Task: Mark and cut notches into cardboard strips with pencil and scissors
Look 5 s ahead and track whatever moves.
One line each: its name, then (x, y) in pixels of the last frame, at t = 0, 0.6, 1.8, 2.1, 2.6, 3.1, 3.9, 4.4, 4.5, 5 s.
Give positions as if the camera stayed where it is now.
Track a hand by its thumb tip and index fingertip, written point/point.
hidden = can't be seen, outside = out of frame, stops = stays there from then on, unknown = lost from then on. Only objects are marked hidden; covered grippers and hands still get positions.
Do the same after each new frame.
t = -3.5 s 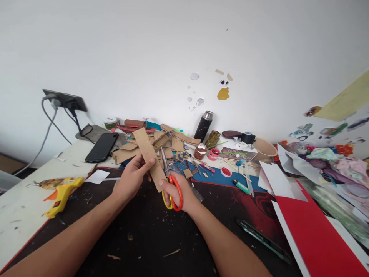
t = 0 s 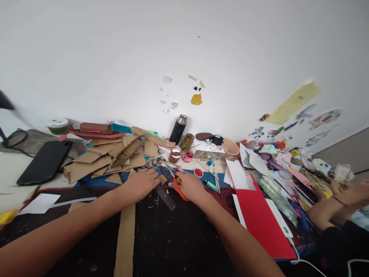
long cardboard strip: (126, 235) (126, 235) (127, 243) (128, 243) (142, 223) (141, 222) (139, 221) (139, 221) (139, 221) (140, 229)
clear plastic ruler: (164, 196) (164, 196) (142, 209) (142, 211) (145, 207) (143, 216) (149, 204) (143, 208) (142, 210) (133, 223)
left hand: (152, 182)/(156, 185) (146, 186)/(151, 189) (136, 238)/(141, 222) (127, 251)/(139, 225) (131, 231)/(140, 226) (121, 226)/(131, 217) (139, 233)/(141, 215) (144, 221)/(147, 212) (138, 214)/(142, 208) (117, 206)/(121, 215)
right hand: (169, 183)/(176, 180) (174, 189)/(177, 181) (145, 222)/(151, 212) (143, 224)/(149, 215) (146, 221)/(151, 213) (141, 228)/(148, 217) (145, 206)/(148, 212) (143, 205)/(147, 213) (143, 206)/(148, 214) (138, 223)/(142, 226)

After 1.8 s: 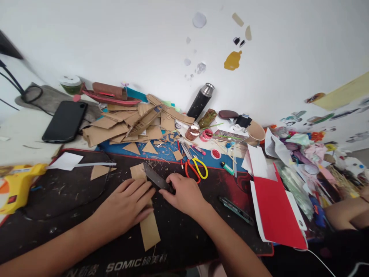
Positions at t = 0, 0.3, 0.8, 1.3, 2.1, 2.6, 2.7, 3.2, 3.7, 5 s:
long cardboard strip: (145, 206) (145, 206) (158, 192) (157, 192) (157, 192) (157, 192) (157, 192) (157, 199) (155, 201) (161, 182)
clear plastic ruler: (158, 180) (157, 181) (161, 178) (159, 186) (166, 179) (161, 182) (160, 184) (151, 194) (154, 193) (160, 180)
left hand: (152, 204)/(157, 191) (145, 213)/(155, 194) (148, 197)/(156, 194) (139, 192)/(147, 185) (156, 203)/(158, 187) (162, 194)/(164, 185) (156, 186)/(159, 181) (135, 175)/(139, 183) (143, 177)/(148, 184) (136, 182)/(142, 177)
right hand: (160, 192)/(166, 184) (158, 193)/(164, 186) (161, 191)/(165, 185) (157, 196)/(163, 188) (162, 180)/(164, 185) (161, 179)/(164, 186) (161, 180)/(165, 187) (157, 195)/(159, 197) (150, 206)/(157, 191) (165, 191)/(167, 183)

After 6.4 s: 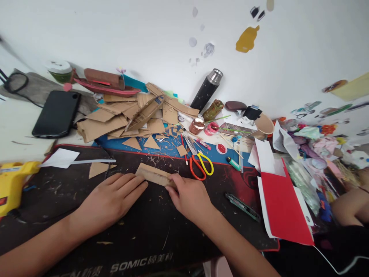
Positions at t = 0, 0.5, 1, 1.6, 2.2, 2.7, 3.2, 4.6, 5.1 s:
red pencil: (184, 151) (184, 151) (184, 151) (184, 151) (184, 151) (184, 151) (184, 151) (193, 148) (185, 175)
left hand: (131, 191)/(147, 187) (132, 191)/(147, 186) (134, 190)/(150, 183) (137, 188)/(151, 179) (138, 187)/(149, 177) (134, 189)/(151, 177) (132, 190)/(150, 178) (133, 188)/(151, 178) (135, 188)/(151, 177)
right hand: (169, 189)/(169, 181) (169, 187)/(169, 181) (169, 186)/(168, 180) (169, 185)/(168, 177) (169, 185)/(167, 177) (169, 184)/(167, 177) (172, 177)/(170, 172) (191, 141)/(195, 144) (175, 161)/(176, 158)

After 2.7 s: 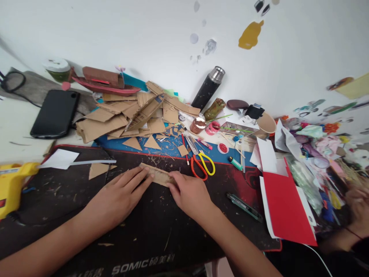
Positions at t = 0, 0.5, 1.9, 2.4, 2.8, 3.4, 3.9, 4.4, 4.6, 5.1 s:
red pencil: (186, 150) (186, 150) (194, 148) (187, 176) (180, 176) (183, 167) (180, 168) stops
right hand: (170, 185)/(168, 178) (173, 177)/(172, 172) (192, 140)/(197, 144) (176, 162)/(177, 159) (172, 167)/(165, 167) (174, 158)/(172, 167) (168, 156)/(164, 167) (165, 158)/(164, 169) stops

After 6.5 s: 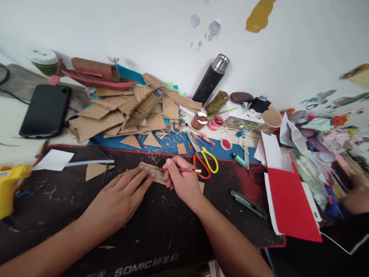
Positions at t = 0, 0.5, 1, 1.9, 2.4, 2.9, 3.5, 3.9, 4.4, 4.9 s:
long cardboard strip: (163, 178) (163, 178) (163, 178) (169, 192) (161, 190) (161, 190) (165, 191) (164, 196) (166, 200) (170, 204)
clear plastic ruler: (163, 175) (163, 175) (163, 175) (169, 202) (165, 201) (161, 223) (210, 197) (206, 192) stops
red pencil: (180, 169) (183, 169) (196, 178) (197, 189) (193, 193) (179, 205) (215, 187) (212, 184) (212, 186) (217, 193)
left hand: (138, 191)/(154, 177) (139, 190)/(154, 177) (142, 186)/(155, 175) (139, 172)/(156, 174) (137, 197)/(153, 191) (107, 247)/(145, 229) (161, 197)/(182, 187) (162, 207)/(180, 202) (165, 211)/(175, 208) (179, 179)/(193, 177)
right hand: (164, 159)/(165, 170) (167, 156)/(167, 169) (183, 163)/(179, 175) (185, 177)/(180, 190) (177, 182)/(173, 193) (160, 201)/(159, 209) (209, 171)/(199, 182) (206, 171)/(197, 180) (206, 172)/(197, 183) (211, 175)/(199, 184)

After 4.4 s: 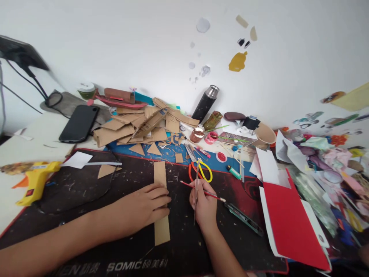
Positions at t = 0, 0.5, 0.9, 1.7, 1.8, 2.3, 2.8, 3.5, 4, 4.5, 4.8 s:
clear plastic ruler: (196, 195) (197, 195) (203, 195) (199, 195) (199, 194) (196, 195) (193, 195) (185, 194) (200, 196) (190, 196) (159, 204)
red pencil: (203, 192) (207, 199) (214, 200) (211, 193) (210, 192) (208, 193) (207, 194) (203, 195) (209, 190) (203, 193) (181, 202)
cardboard boat hull: (150, 124) (150, 124) (150, 124) (149, 119) (149, 119) (144, 110) (153, 126) (155, 127) stops
left hand: (159, 215)/(169, 213) (174, 185)/(187, 184) (184, 177)/(191, 177) (143, 139)/(147, 125) (142, 138)/(146, 127) (137, 114)/(138, 113) (139, 141)/(147, 138) (138, 132)/(146, 132) (149, 179)/(163, 177) (156, 218)/(168, 199) (154, 195)/(154, 197)
right hand: (197, 177)/(191, 189) (201, 180)/(192, 191) (210, 180)/(198, 189) (206, 181)/(195, 192) (206, 181)/(195, 192) (202, 181)/(194, 192) (200, 181)/(191, 193) (194, 182)/(187, 192) (205, 179)/(194, 188) (192, 181)/(188, 192) (169, 193)/(166, 202)

